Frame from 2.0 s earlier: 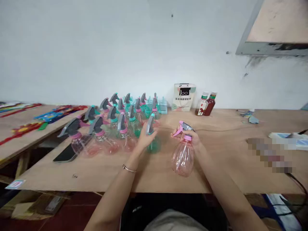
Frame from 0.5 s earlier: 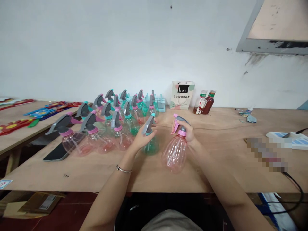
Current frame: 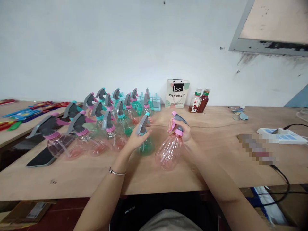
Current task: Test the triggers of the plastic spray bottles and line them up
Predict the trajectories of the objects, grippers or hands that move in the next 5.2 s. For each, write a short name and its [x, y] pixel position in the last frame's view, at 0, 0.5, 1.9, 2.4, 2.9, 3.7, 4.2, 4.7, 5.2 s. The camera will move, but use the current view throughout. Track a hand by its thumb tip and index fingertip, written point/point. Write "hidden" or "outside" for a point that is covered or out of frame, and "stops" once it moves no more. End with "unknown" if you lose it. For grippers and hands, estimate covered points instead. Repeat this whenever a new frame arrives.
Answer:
pink spray bottle: [170, 147] [170, 145] hidden hidden [208, 107] stops
green spray bottle: [144, 139] [144, 139] [146, 140] [146, 140] [147, 141] [165, 136] [165, 140] [169, 144] [169, 143]
pink spray bottle: [146, 108] [146, 108] [146, 108] [146, 108] [146, 108] [146, 108] [146, 110] [147, 120] [148, 134]
left hand: [151, 130]/[149, 118] [151, 130]/[149, 119] [152, 130]/[152, 120] [151, 130]/[151, 120] [153, 132]/[153, 121] [171, 144]/[156, 124] [150, 108]/[138, 103] unknown

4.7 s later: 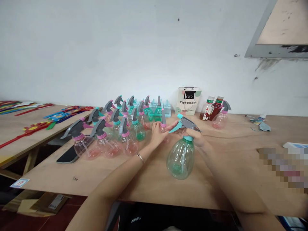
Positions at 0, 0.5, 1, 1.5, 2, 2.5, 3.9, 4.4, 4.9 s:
green spray bottle: [181, 154] [181, 152] [183, 151] [186, 156] [183, 151] [183, 149] [236, 130] [234, 128] [231, 125]
pink spray bottle: [158, 127] [159, 141] [159, 141] [159, 141] [160, 140] [160, 141] [160, 140] [160, 141] [165, 144]
right hand: [181, 133]/[172, 125] [182, 132]/[173, 120] [183, 130]/[178, 124] [181, 135]/[176, 133] [182, 131]/[179, 128] [182, 129]/[178, 127] [226, 132]/[245, 130] unknown

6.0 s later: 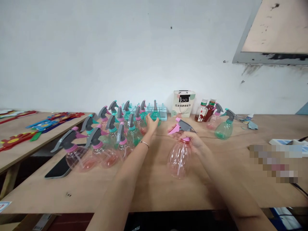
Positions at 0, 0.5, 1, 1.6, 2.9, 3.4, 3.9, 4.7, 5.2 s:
pink spray bottle: [180, 155] [179, 154] [180, 152] [182, 150] hidden hidden [237, 139] stops
green spray bottle: [155, 114] [158, 116] [161, 120] [159, 125] [154, 147] [155, 148] [163, 150] [177, 163] [175, 162]
pink spray bottle: [125, 148] [125, 148] [125, 148] [125, 148] [125, 148] [125, 148] [125, 148] [122, 145] [156, 143]
left hand: [157, 118]/[151, 113] [161, 116]/[156, 109] [163, 115]/[160, 113] [162, 121]/[156, 114] [157, 137]/[156, 130] [158, 138]/[157, 131] [168, 147]/[162, 135] [132, 145]/[114, 136] [162, 144]/[157, 139]

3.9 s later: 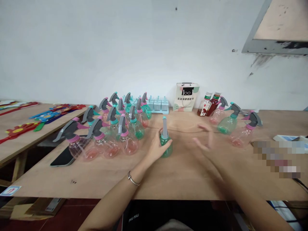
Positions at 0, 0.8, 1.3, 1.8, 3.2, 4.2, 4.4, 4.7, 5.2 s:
green spray bottle: [166, 142] [182, 154] [180, 154] [179, 147] [187, 137] [205, 117] stops
pink spray bottle: [128, 139] [124, 137] [158, 136] [160, 137] [155, 133] [159, 142] [162, 142] [173, 146] [188, 155]
left hand: [170, 140]/[164, 128] [134, 137]/[116, 128] [164, 137]/[159, 132] [166, 139]/[161, 131] [163, 134]/[153, 125] [163, 139]/[159, 125] [167, 140]/[159, 125] [178, 154]/[161, 128] [142, 128]/[129, 119]
right hand: [194, 137]/[200, 125] [184, 133]/[180, 129] [184, 130]/[179, 127] [183, 125]/[181, 123] [188, 117]/[186, 113] [205, 108]/[211, 107] [205, 116]/[216, 112] [167, 148]/[170, 125] [186, 136]/[179, 129]

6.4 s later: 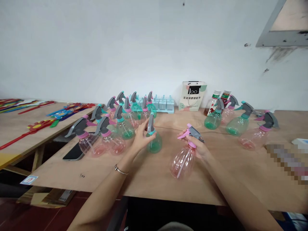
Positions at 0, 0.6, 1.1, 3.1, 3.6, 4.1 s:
pink spray bottle: [184, 158] [191, 165] [191, 163] [224, 128] stops
green spray bottle: [154, 138] [159, 145] [159, 146] [181, 147] [187, 146] [186, 142]
left hand: [155, 133]/[151, 119] [163, 139]/[160, 125] [163, 140]/[159, 125] [189, 152]/[175, 127] [152, 112]/[142, 105] unknown
right hand: [185, 136]/[184, 135] [186, 136]/[185, 136] [188, 128]/[185, 134] [174, 135]/[172, 124] [188, 127]/[184, 122] [188, 123]/[184, 116]

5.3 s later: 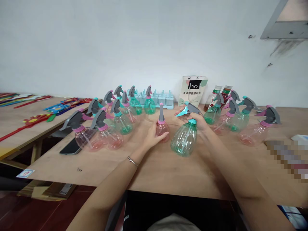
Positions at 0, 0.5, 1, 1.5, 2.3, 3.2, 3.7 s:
green spray bottle: [185, 135] [186, 133] [201, 138] [241, 136] [241, 133] stops
pink spray bottle: [162, 127] [162, 127] [162, 128] [162, 127] [162, 127] [180, 127] [183, 130]
left hand: [167, 133]/[162, 118] [167, 133]/[162, 118] [167, 133]/[163, 120] [167, 133]/[162, 120] [167, 133]/[162, 120] [152, 106]/[145, 98] [156, 104]/[150, 102]
right hand: [187, 118]/[184, 112] [187, 117]/[183, 111] [204, 115]/[199, 111] [245, 119]/[248, 119] [258, 120]/[288, 122] [176, 118]/[173, 112] [181, 115]/[178, 111]

